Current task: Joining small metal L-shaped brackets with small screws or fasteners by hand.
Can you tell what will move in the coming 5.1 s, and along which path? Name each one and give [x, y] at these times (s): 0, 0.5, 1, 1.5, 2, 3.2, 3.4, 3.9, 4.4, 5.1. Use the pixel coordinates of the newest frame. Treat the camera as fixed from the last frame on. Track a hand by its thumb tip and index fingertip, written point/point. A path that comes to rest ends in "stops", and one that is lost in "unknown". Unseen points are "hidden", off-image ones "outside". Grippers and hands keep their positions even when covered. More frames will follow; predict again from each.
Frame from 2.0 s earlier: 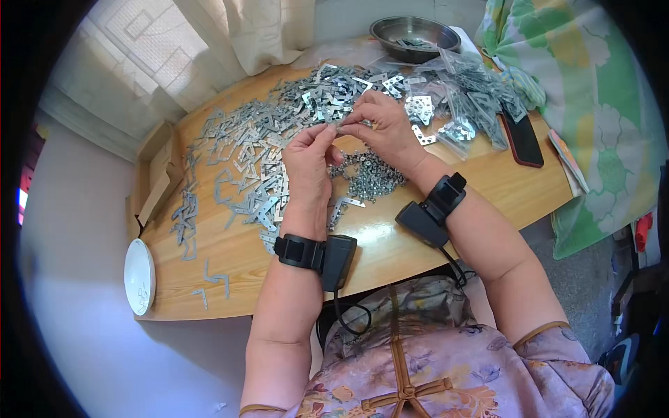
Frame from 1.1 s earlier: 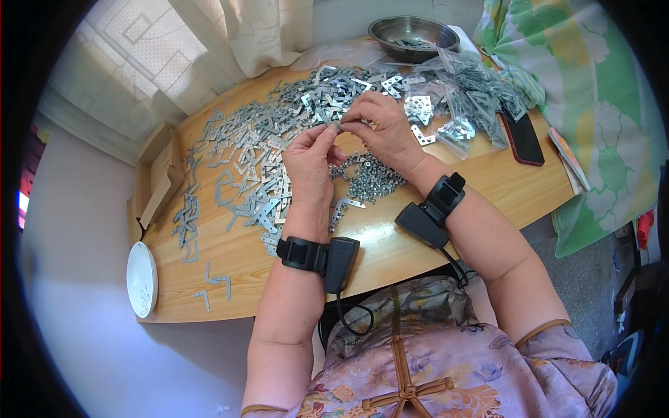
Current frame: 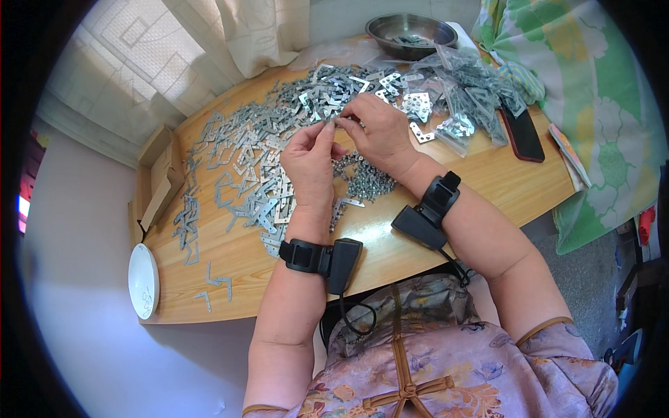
small metal L-shaped bracket: [331, 121] [332, 117] [335, 118] [339, 117] [338, 117] [351, 129] hidden hidden hidden hidden
small metal L-shaped bracket: hidden hidden hidden hidden hidden hidden hidden hidden [309, 137] [330, 133]
left hand: [330, 125]/[331, 125] [335, 125]/[332, 123] [339, 126]/[337, 122] [341, 125]/[339, 121] [339, 126]/[337, 122] [305, 130]/[304, 135] [306, 144]/[304, 141] [307, 167]/[311, 156] [305, 137]/[303, 135] [328, 134]/[328, 131]
right hand: [342, 123]/[350, 121] [341, 114]/[350, 115] [340, 115]/[349, 120] [343, 111]/[342, 130] [344, 113]/[345, 131] [348, 128]/[357, 135] [359, 94]/[355, 92] [349, 125]/[352, 126] [350, 162]/[353, 154] [348, 129]/[343, 126]

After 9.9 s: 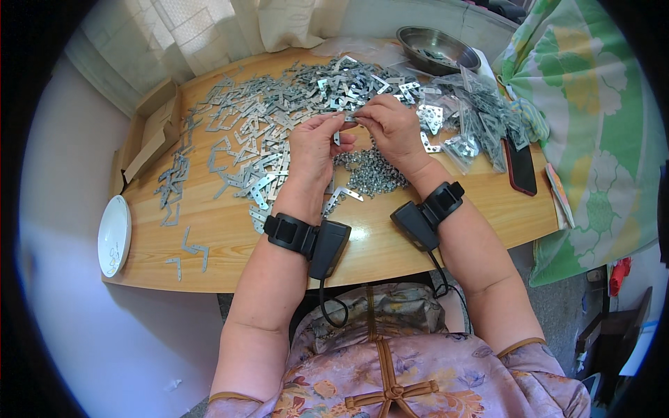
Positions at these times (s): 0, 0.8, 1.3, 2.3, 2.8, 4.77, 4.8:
small metal L-shaped bracket: [344, 120] [346, 121] [346, 120] [369, 105] [370, 110] [350, 120] [350, 120]
left hand: [342, 115]/[345, 114] [344, 116]/[347, 113] [342, 114]/[345, 113] [366, 119]/[365, 105] [365, 119]/[366, 105] [347, 117]/[346, 114] [347, 117]/[346, 114]
right hand: [363, 118]/[362, 113] [360, 123]/[365, 119] [361, 120]/[365, 114] [374, 103]/[369, 115] [378, 100]/[371, 119] [364, 120]/[365, 117] [364, 120]/[365, 117]

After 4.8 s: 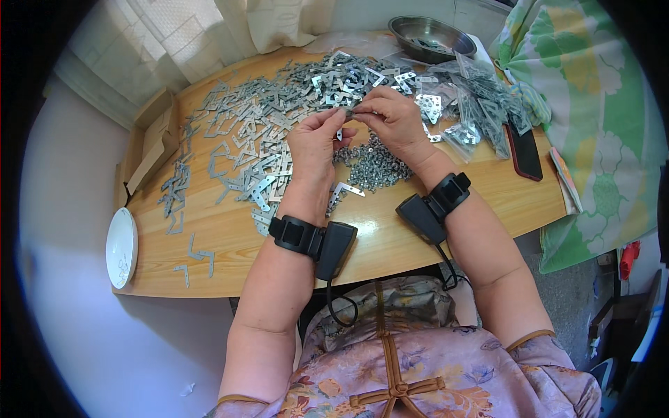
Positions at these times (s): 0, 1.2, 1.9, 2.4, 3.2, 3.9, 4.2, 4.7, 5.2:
small metal L-shaped bracket: [346, 115] [348, 115] [347, 114] [346, 113] [353, 105] [357, 103] [361, 104] [335, 108] [337, 108]
right hand: [360, 114]/[361, 111] [359, 114]/[364, 111] [358, 114]/[365, 110] [359, 114]/[364, 112] [364, 106]/[370, 103] [363, 98]/[362, 107] [365, 95]/[360, 111] [366, 137]/[364, 135] [367, 135]/[364, 133]

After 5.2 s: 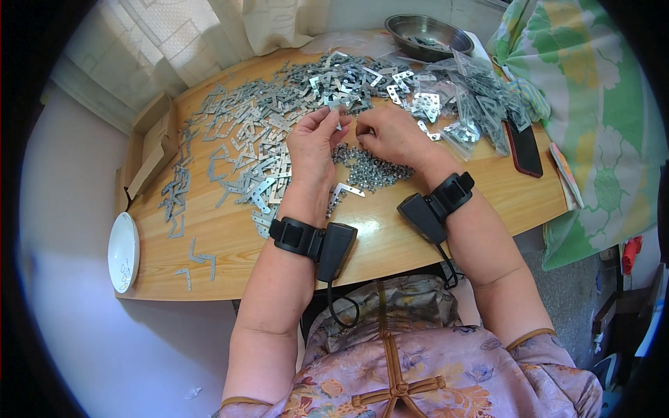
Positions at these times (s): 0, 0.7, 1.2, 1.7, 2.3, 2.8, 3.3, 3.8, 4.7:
right hand: [366, 135]/[363, 133] [358, 115]/[359, 109] stops

